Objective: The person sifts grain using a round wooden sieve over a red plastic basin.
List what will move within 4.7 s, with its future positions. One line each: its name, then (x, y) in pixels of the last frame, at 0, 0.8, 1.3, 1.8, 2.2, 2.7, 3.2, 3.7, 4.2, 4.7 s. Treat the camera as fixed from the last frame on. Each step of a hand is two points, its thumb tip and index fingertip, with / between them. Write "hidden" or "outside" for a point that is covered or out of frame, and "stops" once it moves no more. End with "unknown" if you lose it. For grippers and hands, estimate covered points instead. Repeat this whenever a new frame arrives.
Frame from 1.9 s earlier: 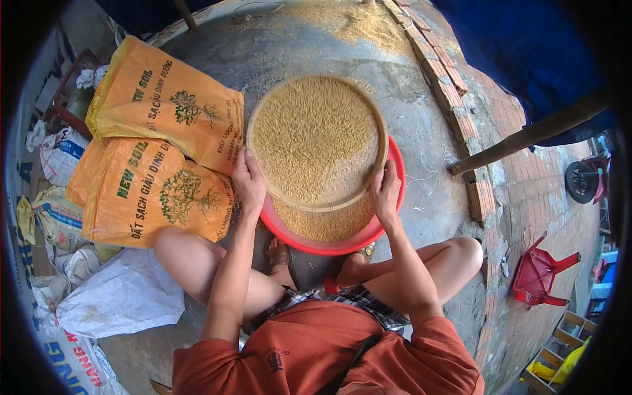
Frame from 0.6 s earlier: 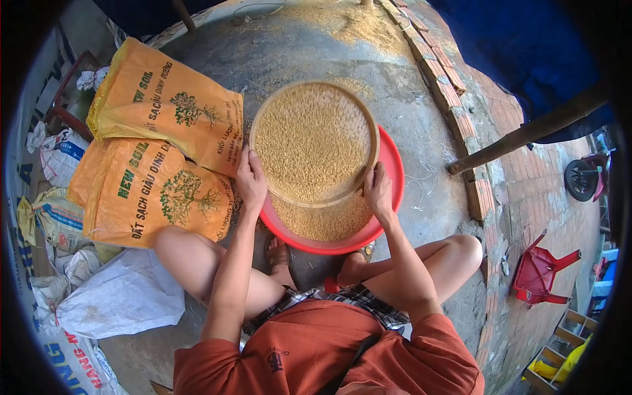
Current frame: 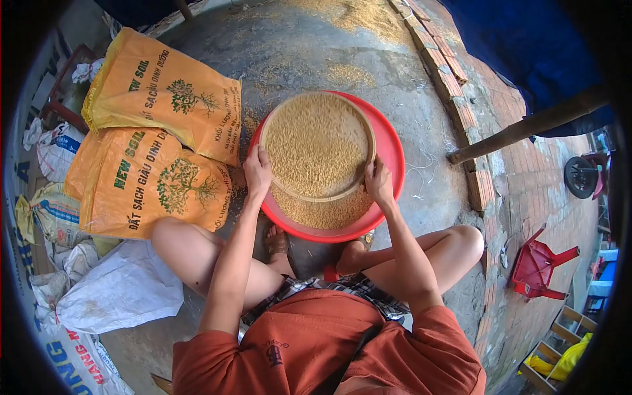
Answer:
round wooden sieve: (317, 146) (318, 168) (310, 134) (310, 126) (311, 162) (314, 163) (313, 143) (313, 136) (316, 157) (321, 159)
left hand: (262, 149)/(264, 150) (272, 159)/(271, 160) (249, 140)/(253, 135) (243, 135)/(246, 126) (261, 160)/(261, 158) (263, 159)/(263, 158) (253, 143)/(253, 134) (250, 143)/(252, 138) (264, 152)/(265, 155) (267, 152)/(267, 152)
right hand: (370, 160)/(371, 167) (363, 177)/(361, 191) (366, 155)/(366, 158) (368, 154)/(369, 159) (357, 171)/(359, 177) (361, 170)/(362, 177) (366, 161)/(367, 162) (371, 157)/(372, 162) (366, 165)/(367, 173) (370, 165)/(371, 167)

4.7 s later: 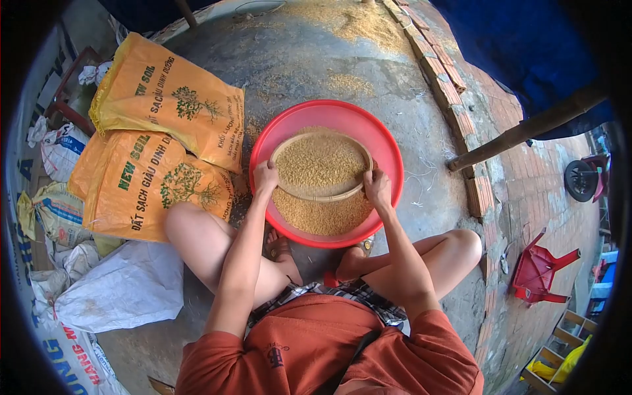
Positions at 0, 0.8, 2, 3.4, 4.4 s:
round wooden sieve: (321, 166) (321, 139) (319, 167) (314, 174) (313, 144)
left hand: (269, 159)/(268, 159) (261, 149)/(263, 144) (273, 162)/(276, 165) (265, 169)/(266, 168) (253, 150)/(256, 145)
right hand: (369, 171)/(369, 174) (378, 162)/(378, 163) (367, 175)/(365, 184) (359, 181)/(363, 186) (365, 166)/(367, 167)

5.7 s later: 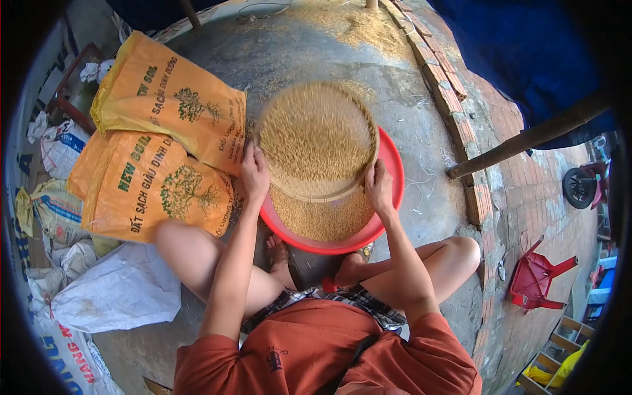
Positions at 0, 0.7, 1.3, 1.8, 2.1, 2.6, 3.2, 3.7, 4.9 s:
round wooden sieve: (316, 143) (318, 155) (316, 184) (314, 170) (316, 157) (317, 169) (321, 160) stops
left hand: (257, 149)/(258, 144) (262, 156)/(263, 151) (266, 175)/(266, 174) (259, 170)/(259, 165) (257, 169)/(256, 160) (263, 170)/(265, 171) (266, 164)/(267, 160) (265, 164)/(261, 155) (112, 83)/(102, 78)
right hand: (372, 165)/(373, 168) (372, 172)/(372, 174) (364, 193)/(364, 201) (363, 185)/(363, 194) (366, 183)/(365, 189) (366, 178)/(366, 184) (369, 178)/(371, 178) (364, 176)/(364, 179) (353, 179)/(350, 183)

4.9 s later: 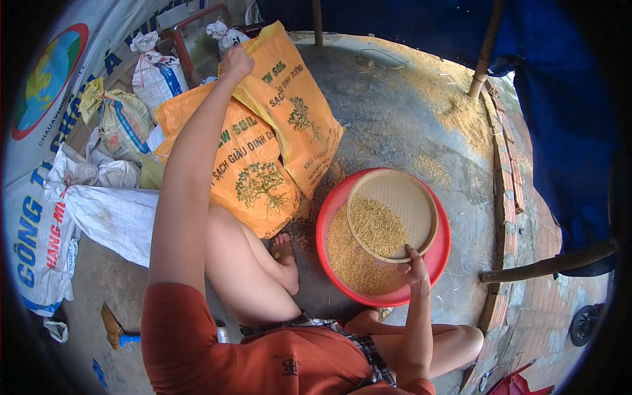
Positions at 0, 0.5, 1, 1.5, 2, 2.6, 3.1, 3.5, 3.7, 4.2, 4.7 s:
round wooden sieve: (392, 215) (420, 183) (405, 63) (358, 48) (327, 45) (440, 179) (419, 235) (417, 231) (414, 225) (388, 215) (368, 231)
orange printed sack: (288, 102) (308, 103) (316, 102) (311, 104) (308, 107) (294, 105) stops
left hand: (250, 55)/(242, 45) (309, 85)/(311, 75) (350, 126)/(355, 112) (352, 117)/(359, 108) (348, 106)/(349, 102) (251, 70)/(242, 65) (356, 160)/(360, 147) (344, 206)/(347, 185) (331, 207)/(327, 189) (331, 197)/(327, 189) (330, 197)/(327, 189)
right hand: (409, 246)/(405, 249) (447, 218)/(440, 218) (452, 84)/(453, 88) (369, 73)/(379, 77) (360, 80)/(370, 70) (452, 213)/(447, 216) (428, 256)/(425, 258) (422, 253)/(424, 253) (411, 245)/(415, 246) (384, 236)/(384, 237) (371, 255)/(370, 259)

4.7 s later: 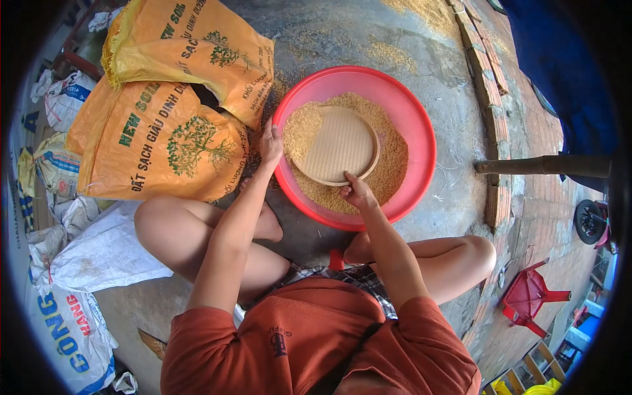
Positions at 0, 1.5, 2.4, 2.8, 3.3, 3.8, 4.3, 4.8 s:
round wooden sieve: (334, 145) (349, 148) (350, 132) (353, 143) (353, 139) (368, 110) (365, 119) (353, 145)
left hand: (274, 123)/(269, 115) (274, 124)/(271, 117) (299, 111)/(296, 113) (303, 121)/(301, 126) (298, 128)/(297, 129) (303, 107)/(307, 109) (299, 106)/(303, 111) (300, 128)/(299, 134)
right hand: (346, 171)/(347, 176) (372, 176)/(375, 183) (387, 154)/(392, 165) (393, 166)/(394, 176) (398, 160)/(401, 164) (412, 151)/(416, 151) (415, 152)/(416, 153) (398, 160)/(401, 166)

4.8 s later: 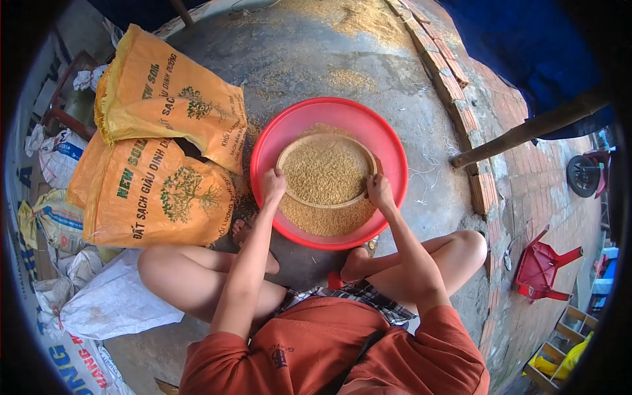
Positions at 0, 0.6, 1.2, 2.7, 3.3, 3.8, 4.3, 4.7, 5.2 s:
round wooden sieve: (326, 171) (329, 175) (333, 182) (330, 120) (330, 121) (325, 158) (325, 160) (329, 120) (325, 143)
left hand: (276, 164)/(276, 171) (281, 170)/(280, 176) (285, 177)/(283, 184) (264, 135)/(268, 135) (268, 135)/(273, 135) (274, 158)/(274, 160) (275, 159)/(273, 163) (265, 138)/(268, 137) (270, 147)/(271, 150)
right hand: (370, 174)/(374, 179) (371, 180)/(376, 179) (372, 187)/(376, 191) (388, 155)/(392, 140) (388, 154)/(389, 146) (372, 170)/(373, 176) (370, 169)/(371, 167) (384, 155)/(388, 146) (378, 166)/(379, 158)

